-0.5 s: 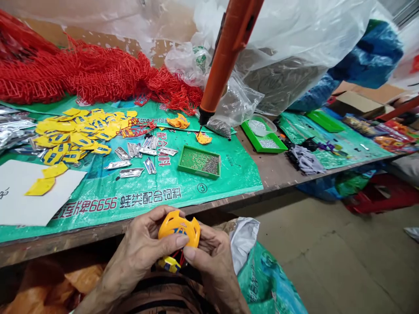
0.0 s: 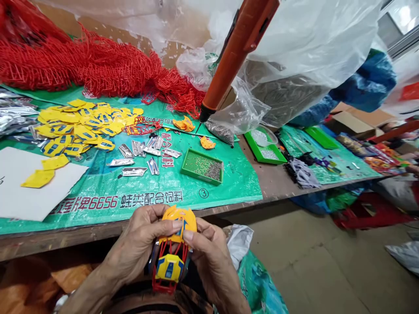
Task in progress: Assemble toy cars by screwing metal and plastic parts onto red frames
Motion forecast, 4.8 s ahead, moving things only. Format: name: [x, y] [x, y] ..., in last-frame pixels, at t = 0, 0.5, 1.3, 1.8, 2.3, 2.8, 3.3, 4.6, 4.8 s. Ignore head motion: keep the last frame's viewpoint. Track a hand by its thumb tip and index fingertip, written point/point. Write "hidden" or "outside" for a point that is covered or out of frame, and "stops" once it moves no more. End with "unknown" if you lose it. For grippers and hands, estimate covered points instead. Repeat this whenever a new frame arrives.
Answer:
yellow and red toy car: [172, 250] [178, 236] [186, 209] [189, 205] [189, 205] [189, 205] [189, 205] [187, 210] [188, 210]
orange electric screwdriver: [236, 48] [236, 48] [253, 52] [251, 71] [250, 84] [246, 89] [254, 80] [235, 98] [234, 97]
left hand: [183, 222]/[182, 226] [186, 212]/[179, 196] [196, 188]/[189, 183] [195, 186]/[188, 183] [196, 184]/[189, 182] [195, 184]/[189, 183] [195, 183]/[186, 179] [193, 185]/[187, 178] [193, 186]/[188, 178]
right hand: [186, 231]/[180, 225] [188, 221]/[190, 206] [225, 91]/[246, 63] [218, 100]/[232, 84] [213, 112]/[224, 109] [211, 115]/[223, 115] [213, 112]/[227, 114] [210, 128]/[229, 103] [208, 130]/[220, 112]

